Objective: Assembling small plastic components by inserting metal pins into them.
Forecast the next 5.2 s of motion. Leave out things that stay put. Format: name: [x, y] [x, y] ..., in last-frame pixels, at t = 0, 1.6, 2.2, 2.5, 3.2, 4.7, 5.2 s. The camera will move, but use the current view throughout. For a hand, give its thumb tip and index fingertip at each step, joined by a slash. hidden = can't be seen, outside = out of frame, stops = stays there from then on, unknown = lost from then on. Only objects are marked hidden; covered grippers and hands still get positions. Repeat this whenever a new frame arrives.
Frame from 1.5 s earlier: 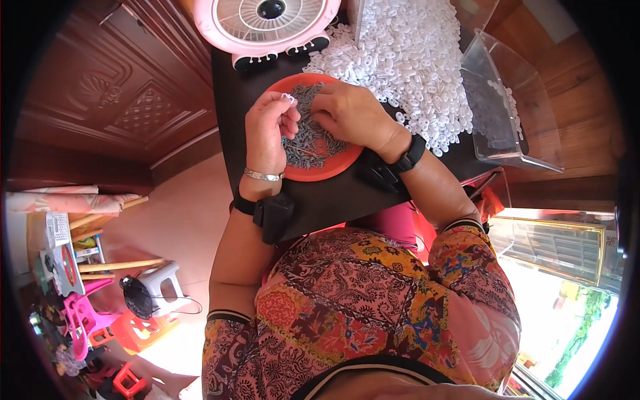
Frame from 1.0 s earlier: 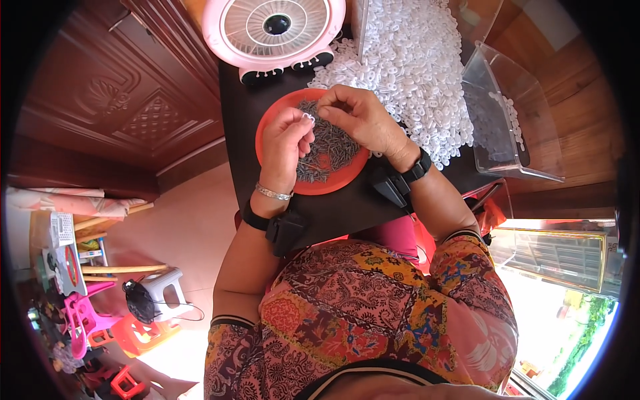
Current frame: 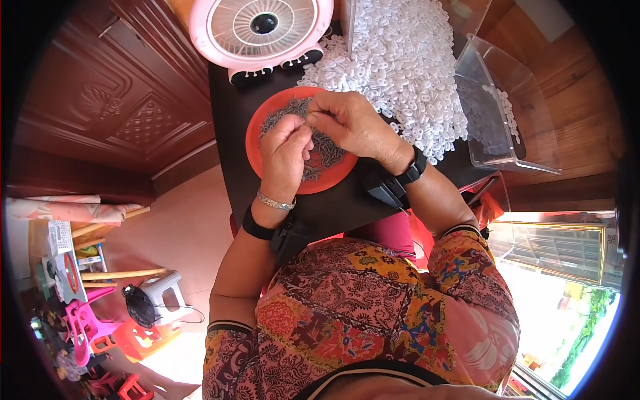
white plastic piece with holes: [304, 123] hidden [291, 115] [295, 117] [293, 118] [298, 118] [293, 116]
right hand: [314, 119]/[316, 117] [316, 138]/[317, 135] [312, 116]/[308, 110] [308, 117]/[303, 113] [309, 107]/[313, 117] [309, 125]/[304, 120] [308, 124]/[304, 118]

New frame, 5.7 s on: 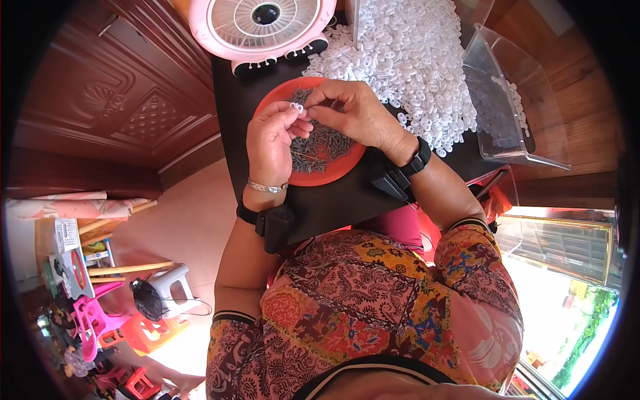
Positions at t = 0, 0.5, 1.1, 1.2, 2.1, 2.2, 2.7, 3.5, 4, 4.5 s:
white plastic piece with holes: [297, 107] [303, 110] [274, 101] [277, 101] [298, 105] [297, 106] [306, 109] stops
left hand: [289, 109]/[300, 108] [299, 111]/[306, 110] [271, 104]/[278, 103] [272, 103]/[278, 103] [294, 107]/[303, 111] [292, 106]/[302, 110] [303, 110]/[307, 116] [308, 114]/[311, 121] stops
right hand: [313, 113]/[309, 109] [319, 109]/[317, 107] [323, 131]/[326, 124] [321, 140]/[322, 135] [316, 120]/[317, 119] [316, 116]/[318, 114] [315, 102]/[314, 104] [316, 107]/[318, 104] stops

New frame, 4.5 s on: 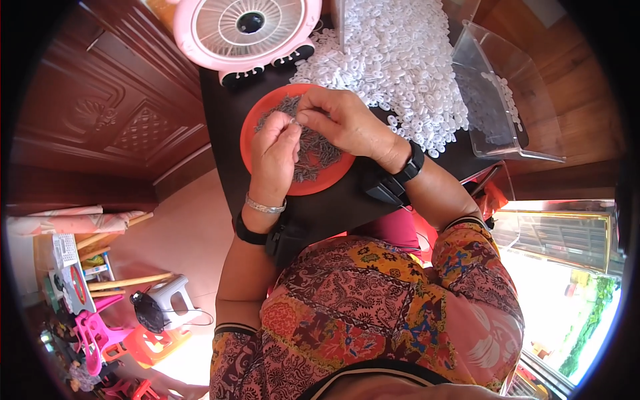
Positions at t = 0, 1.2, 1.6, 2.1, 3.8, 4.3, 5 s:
white plastic piece with holes: [294, 122] [298, 119] [303, 105] hidden [252, 106] [280, 103] [266, 118]
left hand: [297, 125]/[299, 132] [298, 122]/[301, 130] [311, 119]/[307, 123] [305, 106]/[303, 104] [252, 110]/[262, 114] [280, 109]/[286, 114] [264, 121]/[272, 125]
right hand: [303, 116]/[304, 114] [306, 114]/[303, 113] [323, 103]/[320, 103] [413, 161]/[366, 85] [318, 147]/[317, 138] [317, 118]/[315, 111] [311, 131]/[315, 125]

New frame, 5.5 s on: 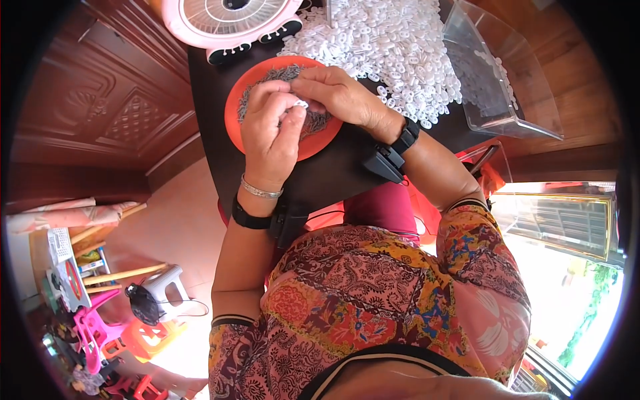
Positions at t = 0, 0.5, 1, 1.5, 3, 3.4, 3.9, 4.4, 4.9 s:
white plastic piece with holes: [301, 104] [282, 99] [279, 97] [285, 100] [280, 100] [271, 96] [275, 96] [273, 96] [269, 95]
white plastic piece with holes: hidden hidden hidden hidden hidden hidden [318, 58] [309, 69] [298, 82]
left hand: [298, 107]/[297, 106] [279, 101]/[284, 101] [277, 97]/[283, 102] [284, 102]/[287, 107] [277, 101]/[281, 108] [269, 96]/[275, 105] [270, 98]/[280, 101] [266, 99]/[278, 98] [260, 97]/[274, 99]
right hand: [295, 84]/[298, 101] [290, 96]/[295, 105] [299, 88]/[298, 91] [297, 95]/[293, 93] [304, 90]/[305, 82] [365, 44]/[362, 37] [326, 59]/[318, 51] [290, 99]/[276, 91] [288, 93]/[286, 98]

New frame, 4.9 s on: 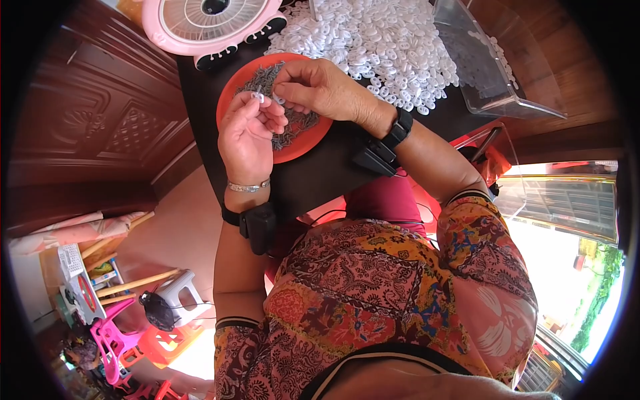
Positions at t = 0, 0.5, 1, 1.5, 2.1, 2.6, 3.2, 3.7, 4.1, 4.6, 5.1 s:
white plastic piece with holes: [257, 97] [264, 98] [267, 97] [271, 99] [273, 99] [269, 99] [273, 106] [268, 99] [270, 101] [274, 103] [277, 102]
white plastic piece with holes: [287, 80] [277, 95] [276, 80] [273, 82] [270, 89] [268, 92] [270, 98] [268, 93] [271, 95] stops
left hand: [249, 100]/[263, 100] [255, 101]/[268, 102] [260, 102]/[272, 99] [267, 102]/[274, 101] [268, 102]/[275, 102] [264, 102]/[271, 100] [259, 97]/[271, 101] [260, 98]/[273, 101] [260, 96]/[274, 101] [260, 96]/[273, 102] [261, 96]/[276, 106]
right hand: [277, 92]/[276, 97] [278, 85]/[275, 88] [283, 81]/[279, 77] [282, 81]/[276, 78] [281, 89]/[275, 82] [278, 109]/[271, 86] [276, 114]/[267, 93] [277, 105]/[273, 87] [277, 110]/[271, 92] [274, 113]/[267, 90] [275, 112]/[272, 95]

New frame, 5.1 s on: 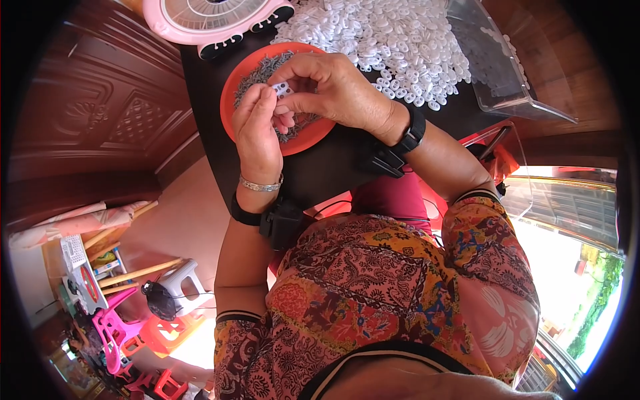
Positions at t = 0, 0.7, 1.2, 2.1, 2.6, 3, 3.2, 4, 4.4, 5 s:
left hand: [266, 86]/[282, 97] [269, 90]/[284, 104] [273, 92]/[288, 104] [266, 93]/[281, 100] [268, 100]/[286, 107] [264, 90]/[279, 93] [268, 92]/[278, 94] [260, 89]/[284, 90] [261, 97]/[270, 86] [270, 92]/[274, 83]
right hand: [281, 103]/[278, 86] [284, 111]/[282, 91] [286, 114]/[284, 93] [282, 115]/[279, 92] [286, 112]/[285, 102] [282, 109]/[266, 87] [283, 104]/[267, 85] [281, 103]/[257, 82] [284, 106]/[266, 80] [285, 97]/[278, 80]

